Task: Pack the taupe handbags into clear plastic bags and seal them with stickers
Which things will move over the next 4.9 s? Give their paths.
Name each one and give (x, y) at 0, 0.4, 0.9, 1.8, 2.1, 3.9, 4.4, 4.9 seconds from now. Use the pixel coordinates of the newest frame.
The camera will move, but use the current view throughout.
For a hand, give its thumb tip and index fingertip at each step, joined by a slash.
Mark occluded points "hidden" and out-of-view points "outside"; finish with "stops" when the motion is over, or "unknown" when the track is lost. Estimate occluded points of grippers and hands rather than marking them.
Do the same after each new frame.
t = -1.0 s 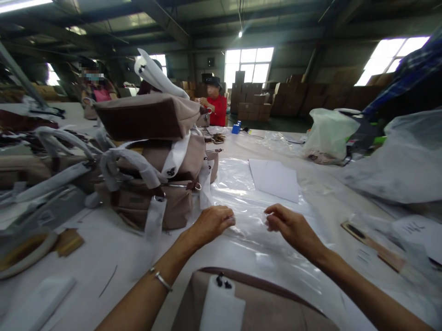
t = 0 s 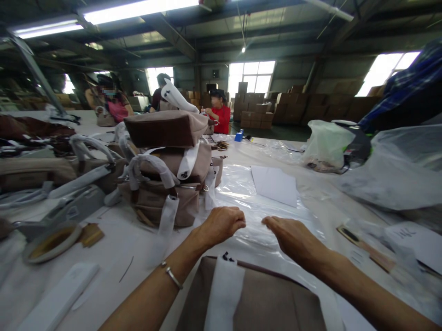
clear plastic bag: (264, 234) (264, 234) (262, 225) (262, 233) (265, 234) hidden (260, 310) hidden
left hand: (245, 225)/(242, 227) (256, 238)/(249, 234) (244, 233)/(250, 234) (223, 231)/(223, 231) (207, 235)/(209, 234) unknown
right hand: (276, 228)/(265, 230) (266, 233)/(274, 232) (262, 229)/(256, 237) (295, 248)/(291, 253) (324, 249)/(324, 248) unknown

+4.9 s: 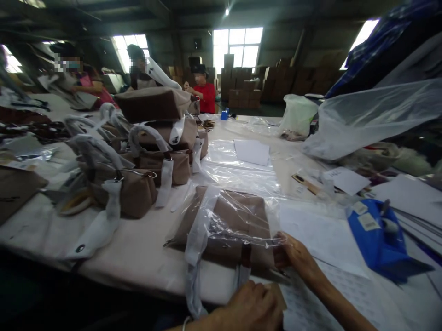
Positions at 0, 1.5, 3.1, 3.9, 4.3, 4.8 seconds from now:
taupe handbag with wrapped handles: (231, 228) (230, 225) (246, 208) (235, 201) (236, 194) (240, 206)
clear plastic bag: hidden (229, 219) (244, 204) (236, 183) (237, 177) (259, 180)
left hand: (278, 315)/(270, 310) (221, 233)/(224, 233) (182, 193)/(180, 200) (159, 123)/(156, 125) (146, 119)/(147, 122) (265, 216)/(258, 172)

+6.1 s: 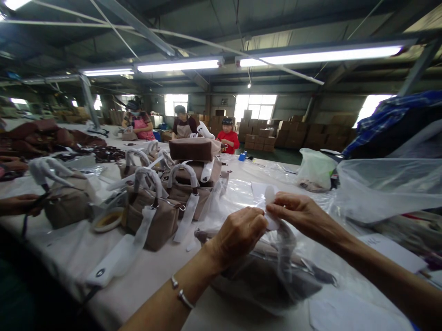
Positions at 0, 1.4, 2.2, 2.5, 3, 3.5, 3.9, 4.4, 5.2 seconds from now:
taupe handbag with wrapped handles: (266, 271) (260, 267) (251, 256) (248, 212) (240, 235) stops
clear plastic bag: (271, 253) (267, 242) (257, 232) (257, 199) (247, 268) (236, 276) stops
left hand: (263, 223)/(263, 229) (211, 199)/(209, 194) (223, 171)/(221, 178) (218, 149)/(222, 155) (216, 296)/(210, 299) outside outside outside outside
right hand: (266, 208)/(273, 220) (329, 204)/(335, 200) (307, 183)/(306, 190) (328, 162)/(325, 162) (324, 321)/(316, 322) outside outside outside outside

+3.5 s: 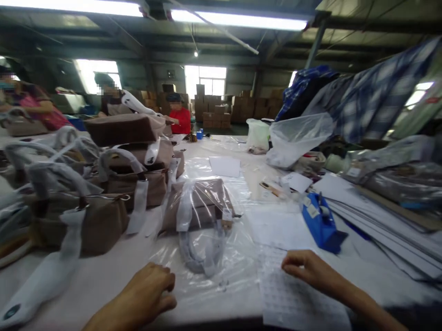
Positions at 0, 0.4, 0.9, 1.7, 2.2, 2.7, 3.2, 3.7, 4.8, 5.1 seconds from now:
white sticker sheet: (298, 292) (308, 283) (335, 258) (310, 227) (297, 213) (293, 215) (297, 204) (298, 202) (299, 203) (296, 201)
left hand: (170, 305)/(173, 299) (272, 316)/(278, 309) (279, 291)/(273, 313) (283, 249)/(280, 239) (278, 253)/(276, 236) (275, 247)/(272, 239) (275, 245)/(264, 225) (276, 242)/(273, 243) (280, 244)/(272, 237) (278, 239)/(270, 235)
right hand: (288, 268)/(287, 274) (337, 289)/(355, 308) (354, 275)/(348, 270) (289, 248)/(281, 246) (282, 233)/(272, 225) (281, 238)/(275, 235) (282, 233)/(277, 234) (273, 227)/(274, 233) (278, 236)/(278, 235) (279, 235)/(279, 236)

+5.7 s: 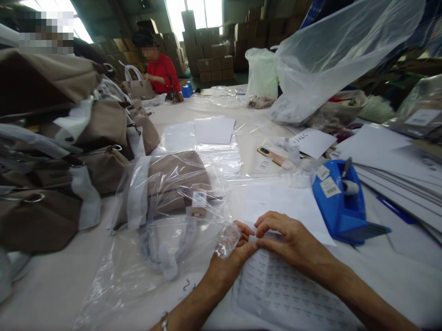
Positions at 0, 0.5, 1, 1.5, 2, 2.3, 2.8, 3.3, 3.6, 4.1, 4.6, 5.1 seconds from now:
left hand: (262, 242)/(251, 238) (262, 243)/(253, 246) (258, 246)/(254, 242) (256, 245)/(252, 246) (252, 244)/(251, 246) (252, 241)/(250, 244) (252, 241)/(250, 248) (252, 241)/(248, 247) (252, 241)/(247, 250) (250, 246)/(248, 249) (251, 240)/(245, 251) (249, 232)/(253, 232)
right hand: (256, 239)/(259, 241) (257, 248)/(258, 244) (257, 241)/(258, 242) (258, 247)/(259, 245) (254, 245)/(256, 245) (253, 243)/(256, 244) (251, 244)/(255, 244) (251, 242)/(255, 243) (256, 240)/(258, 241) (254, 238)/(258, 241) stops

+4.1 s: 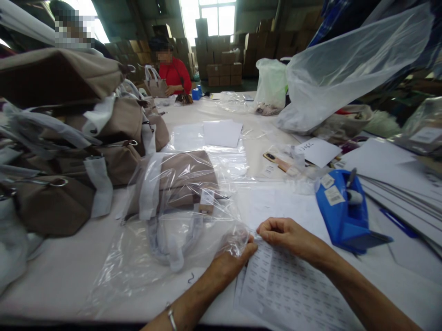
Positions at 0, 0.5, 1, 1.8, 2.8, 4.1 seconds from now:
clear plastic bag: (174, 225) (174, 225) (174, 225) (174, 225) (162, 219) (178, 211)
white sticker sheet: (291, 287) (288, 287) (285, 288) (273, 270) hidden hidden
small white sticker: (258, 235) (257, 234) (256, 233) (272, 216) (122, 177) hidden
left hand: (255, 245)/(252, 248) (256, 238)/(250, 249) (255, 231)/(257, 232) (250, 246)/(250, 242) (187, 224)/(176, 203) (196, 224)/(184, 206)
right hand: (260, 236)/(263, 240) (261, 235)/(264, 242) (260, 235)/(264, 242) (279, 218)/(271, 215) (109, 179)/(135, 178) (148, 170)/(158, 165)

